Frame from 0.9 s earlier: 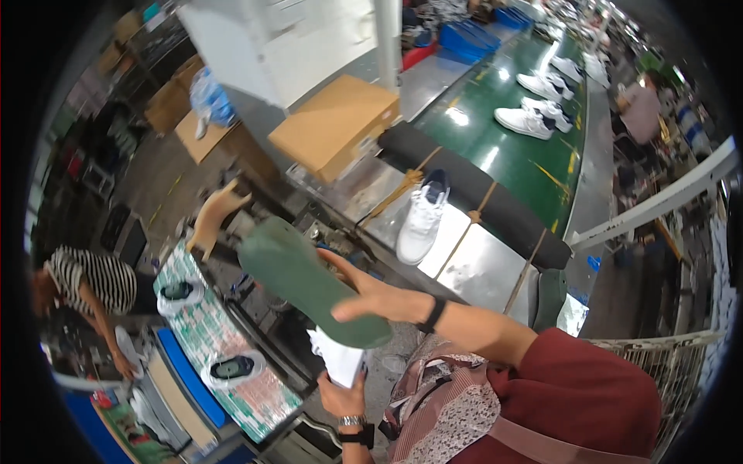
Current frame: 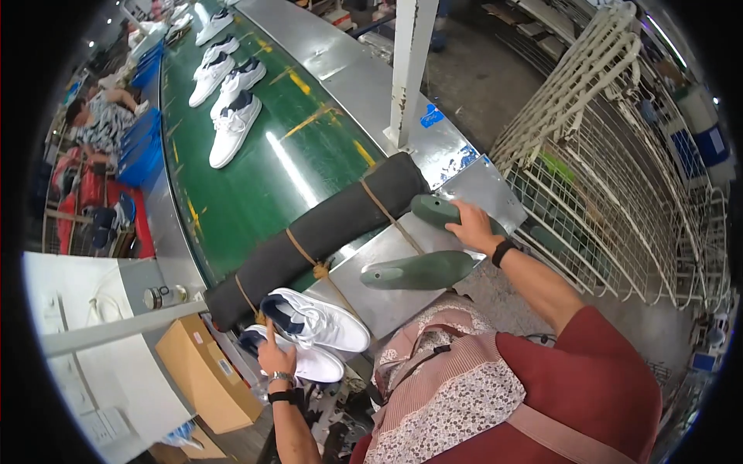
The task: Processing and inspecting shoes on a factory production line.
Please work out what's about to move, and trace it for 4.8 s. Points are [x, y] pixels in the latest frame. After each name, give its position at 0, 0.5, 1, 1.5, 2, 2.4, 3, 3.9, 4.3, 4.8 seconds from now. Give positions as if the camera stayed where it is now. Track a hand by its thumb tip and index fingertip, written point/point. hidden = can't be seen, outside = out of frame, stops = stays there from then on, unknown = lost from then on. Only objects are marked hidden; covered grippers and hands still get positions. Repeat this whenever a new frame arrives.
green shoe last: [418, 271] [418, 271] [418, 271] [470, 282] [533, 260] [535, 211] hidden hidden hidden hidden
green shoe last: [453, 216] [417, 242] [421, 238] [437, 253] [495, 311] [499, 312] [514, 254] hidden hidden hidden
white sneaker with navy collar: [317, 321] [305, 300] [278, 168] stops
white sneaker with navy collar: [302, 361] [276, 326] [255, 144] stops
left hand: [291, 348]/[267, 322] [267, 312]/[267, 298] [372, 246]/[360, 221] [415, 291]/[416, 279] [482, 365]/[469, 360] [490, 354]/[479, 349] [509, 299]/[501, 272] [478, 350]/[464, 345] [485, 377]/[471, 378] outside
right hand: [449, 230]/[452, 202] [389, 293]/[374, 264] [409, 298]/[439, 277] [455, 323]/[470, 297] [531, 280]/[524, 278] [531, 230]/[528, 229] [511, 268]/[508, 263] [511, 232]/[507, 237] [491, 296]/[490, 298] [411, 408]/[403, 404]

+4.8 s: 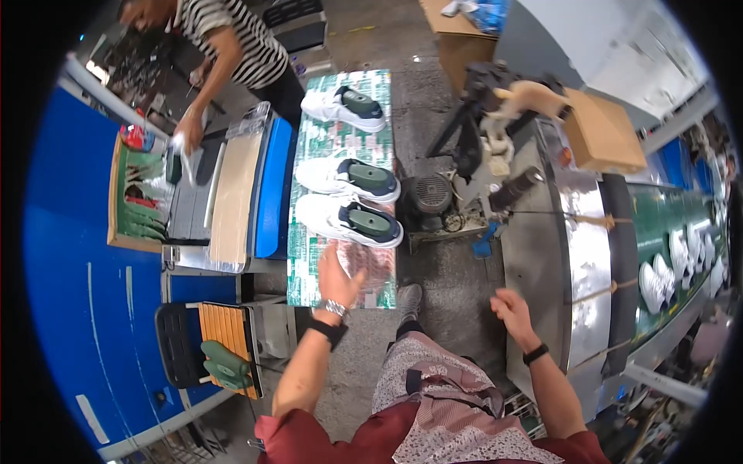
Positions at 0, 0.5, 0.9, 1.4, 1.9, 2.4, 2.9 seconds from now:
white sneaker with green last inside: [348, 220] [349, 222] [359, 256] [356, 262] [365, 261] [561, 318] [573, 314]
white sneaker with green last inside: [347, 179] [339, 177] [340, 179] [496, 260] [605, 322] [629, 326] [629, 326]
left hand: [363, 272]/[338, 244] [348, 240]/[339, 197] [355, 281]/[331, 267] [354, 264]/[359, 249] [351, 266]/[349, 257] [541, 318]/[531, 308] [552, 348]/[532, 336]
right hand: [496, 301]/[497, 293] [378, 193]/[377, 161] [377, 190]/[381, 170] [534, 278]/[542, 274] [602, 348]/[606, 347] [579, 281]/[542, 278] [596, 305]/[576, 271]

